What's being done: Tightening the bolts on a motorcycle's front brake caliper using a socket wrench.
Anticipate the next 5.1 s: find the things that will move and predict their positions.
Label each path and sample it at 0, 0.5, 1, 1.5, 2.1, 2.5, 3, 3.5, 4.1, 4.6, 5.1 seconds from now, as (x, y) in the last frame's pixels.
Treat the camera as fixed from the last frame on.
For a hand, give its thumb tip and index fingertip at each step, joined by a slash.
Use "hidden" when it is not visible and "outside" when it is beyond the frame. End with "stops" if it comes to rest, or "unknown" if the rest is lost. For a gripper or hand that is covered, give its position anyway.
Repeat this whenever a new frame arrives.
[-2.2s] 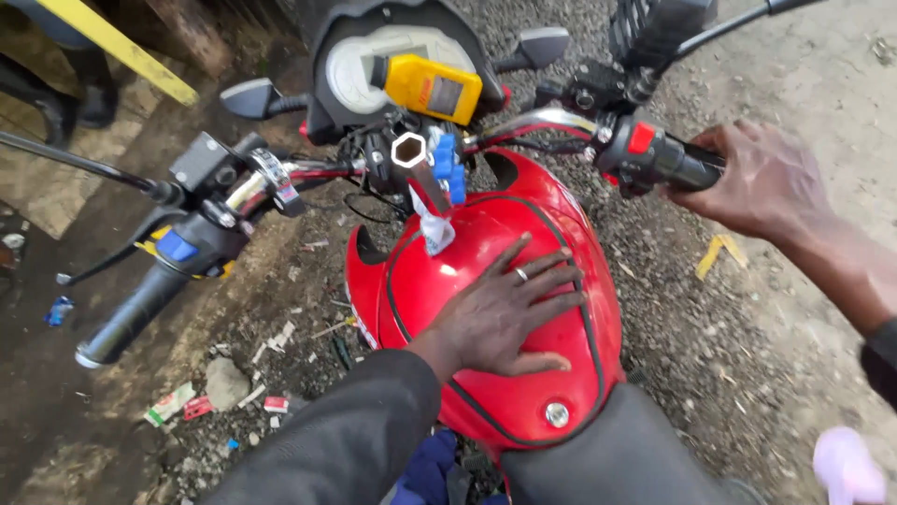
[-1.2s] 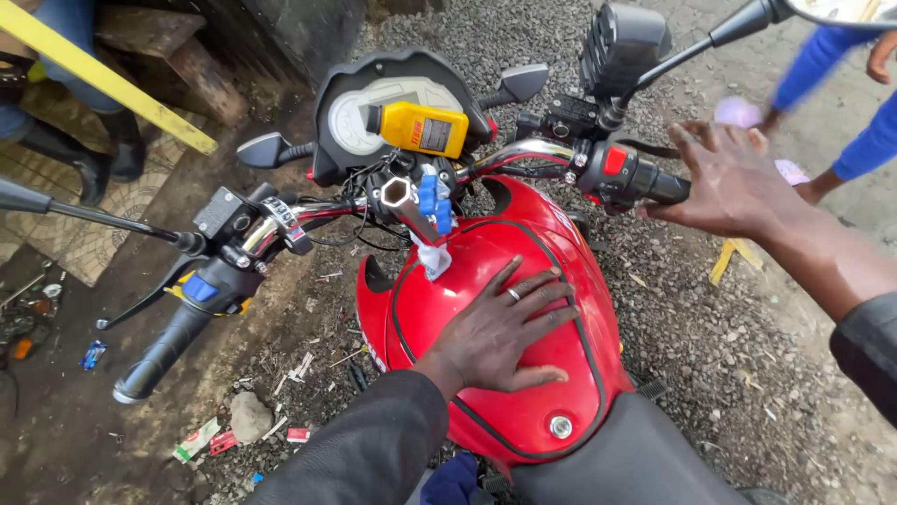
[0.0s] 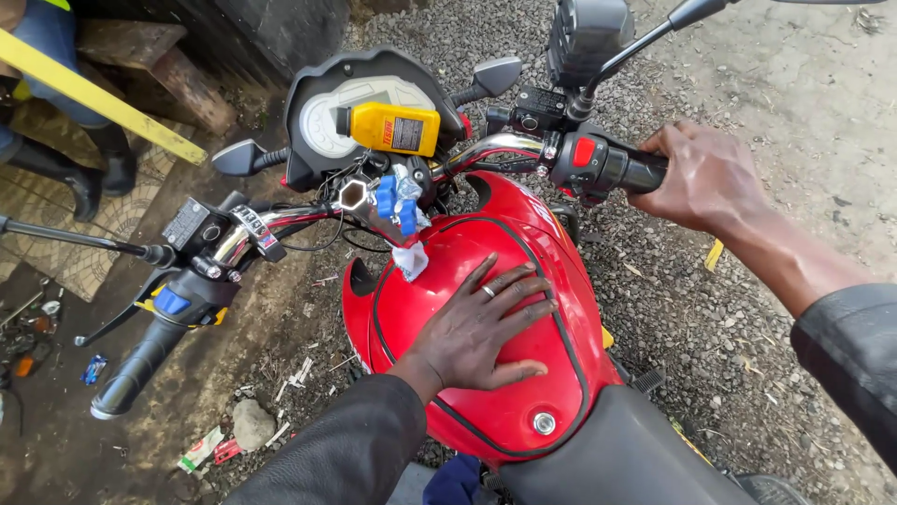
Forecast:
right hand: (636, 192)/(651, 158) (630, 193)/(648, 155) (633, 194)/(651, 157) (622, 191)/(654, 158) (620, 199)/(652, 119) (625, 196)/(651, 132) (618, 198)/(645, 123) (624, 196)/(650, 148) (640, 190)/(656, 158) (628, 196)/(645, 139) (635, 192)/(650, 142)

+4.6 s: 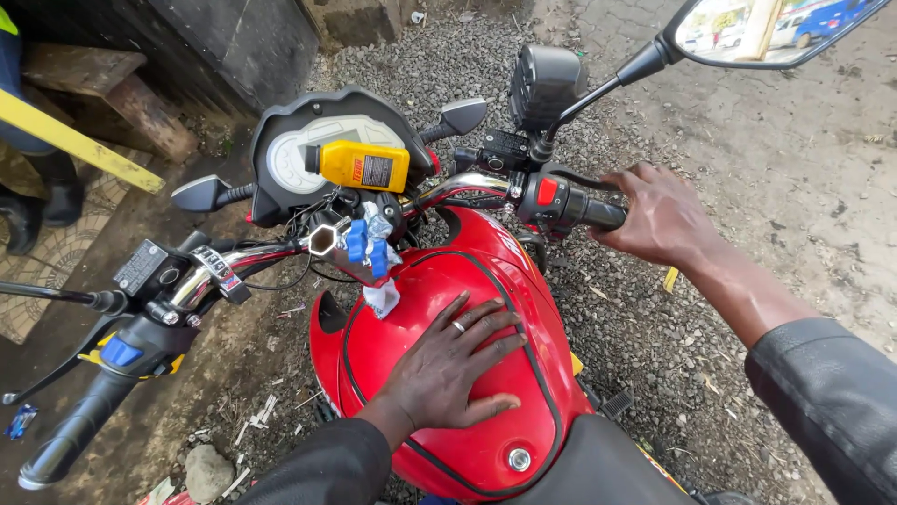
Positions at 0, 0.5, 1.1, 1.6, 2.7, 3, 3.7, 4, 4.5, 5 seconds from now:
left hand: (519, 402)/(525, 338) (518, 400)/(524, 338) (581, 276)/(617, 227) (621, 200)/(628, 186) (625, 219)/(646, 171) (559, 400)/(577, 331) (541, 428)/(553, 357) (540, 426)/(550, 358) (541, 425)/(548, 361) (546, 420)/(549, 358)
right hand: (589, 233)/(602, 179) (595, 230)/(606, 182) (616, 238)/(639, 129) (625, 239)/(633, 136) (648, 199)/(635, 167) (605, 226)/(612, 191) (585, 237)/(593, 181) (591, 228)/(601, 193) (573, 237)/(599, 153) (582, 231)/(599, 176)

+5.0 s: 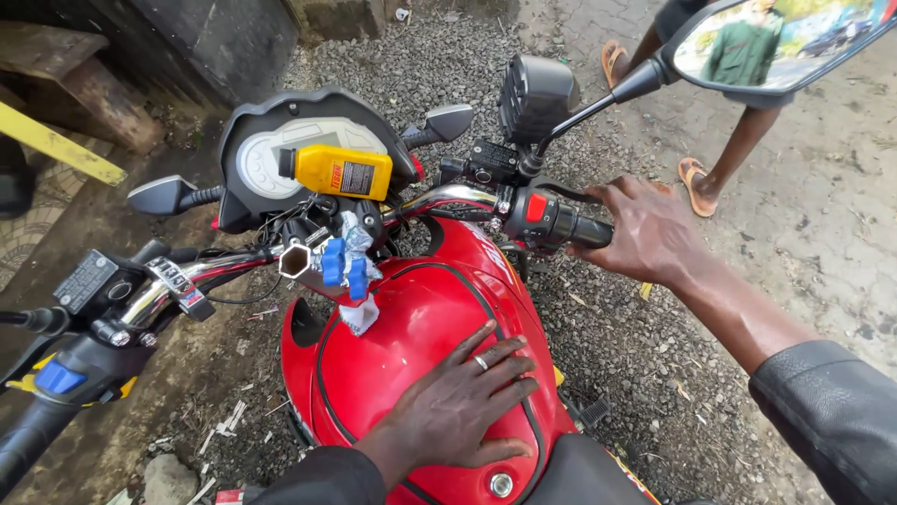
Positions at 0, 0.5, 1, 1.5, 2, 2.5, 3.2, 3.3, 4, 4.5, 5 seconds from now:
right hand: (569, 248)/(586, 192) (575, 250)/(591, 201) (582, 243)/(591, 204) (580, 238)/(598, 209) (571, 249)/(587, 197) (579, 242)/(597, 210) (580, 247)/(581, 192) (587, 246)/(590, 203) (589, 242)/(591, 197) (567, 242)/(584, 200) (586, 238)/(594, 206)

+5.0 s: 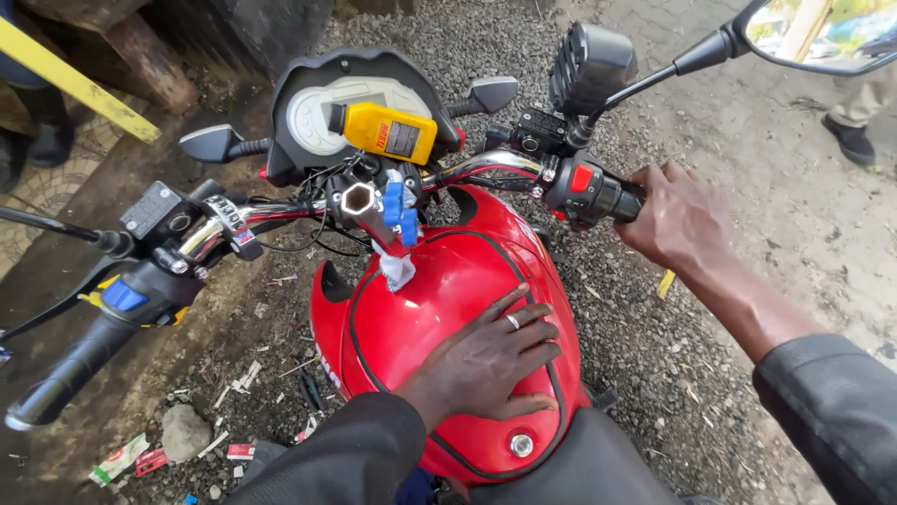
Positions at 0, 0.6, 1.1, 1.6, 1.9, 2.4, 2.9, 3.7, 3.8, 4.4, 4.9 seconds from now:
three-way metal socket wrench: (310, 362) (310, 362) (310, 362) (310, 362) (310, 362) (310, 362) (310, 362) (310, 362) (329, 332) (345, 328) (327, 303)
black front brake lever: (631, 185) (605, 209) hidden hidden hidden hidden hidden hidden hidden hidden hidden
left hand: (555, 404)/(556, 350) (539, 412)/(551, 377) outside outside outside (112, 406)/(122, 385) (178, 360)/(193, 345) (319, 273)/(324, 253) (330, 270)/(335, 250) (351, 276)/(349, 251) (353, 283)/(362, 267)
right hand: (626, 217)/(636, 186) outside/(547, 491) outside outside (55, 500)/(84, 470) (119, 370)/(134, 352) (205, 329)/(219, 322) (333, 319)/(342, 321) (324, 342)/(328, 336) (343, 334)/(348, 330) (339, 297)/(352, 294)

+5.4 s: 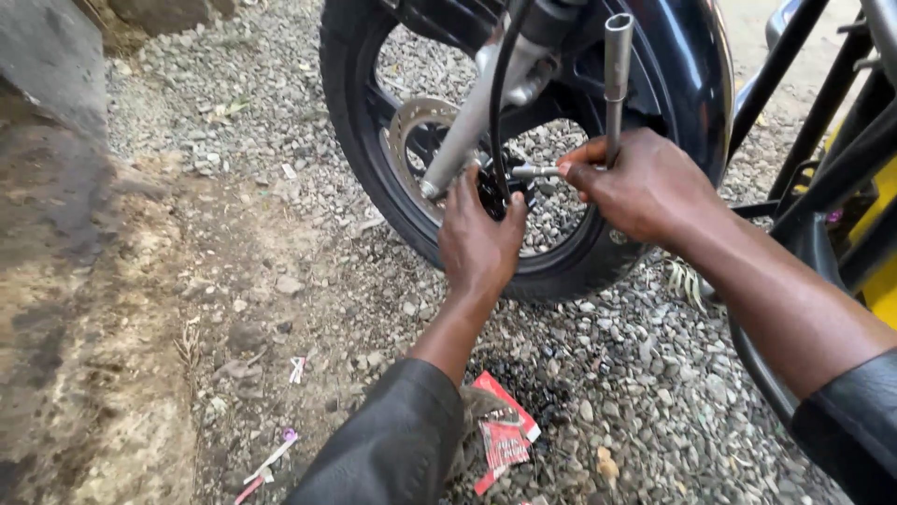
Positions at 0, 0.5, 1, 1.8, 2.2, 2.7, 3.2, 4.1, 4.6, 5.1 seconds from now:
three-way metal socket wrench: (611, 171) (595, 145) (595, 147) (619, 140) (614, 156) (599, 149) (610, 131) (605, 153) (604, 152) (613, 146)
left hand: (519, 199)/(476, 167) (515, 205)/(488, 186) (516, 207)/(487, 189) (518, 208)/(490, 187) (520, 208)/(489, 188) (517, 206)/(489, 188) (523, 204)/(488, 185) (518, 208)/(489, 189) stops
right hand: (567, 174)/(561, 175) (557, 155)/(559, 155) (539, 163)/(559, 168) (565, 137)/(575, 147) (568, 158)/(572, 169) (549, 170)/(550, 171) (551, 144)/(553, 157) (564, 153)/(565, 163) (561, 152)/(559, 159) (570, 142)/(570, 148)

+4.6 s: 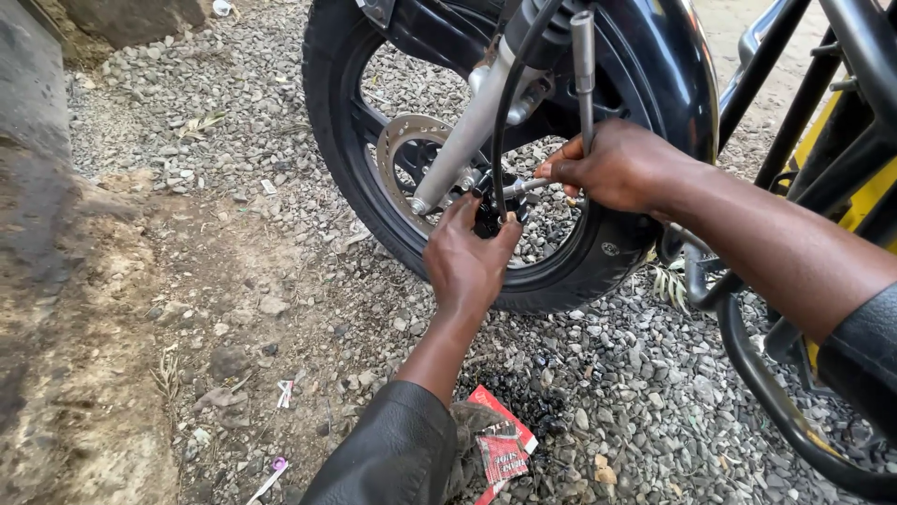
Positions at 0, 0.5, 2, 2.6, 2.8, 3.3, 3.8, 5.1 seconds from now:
three-way metal socket wrench: (590, 168) (599, 163) (638, 222) (626, 223) (627, 224) (622, 227) stops
right hand: (548, 169)/(546, 175) (557, 159)/(557, 165) (598, 217)/(591, 209) (592, 218)/(580, 208) (590, 219)/(582, 211) (585, 222)/(577, 213) (586, 226)/(574, 215) (582, 228)/(573, 219)

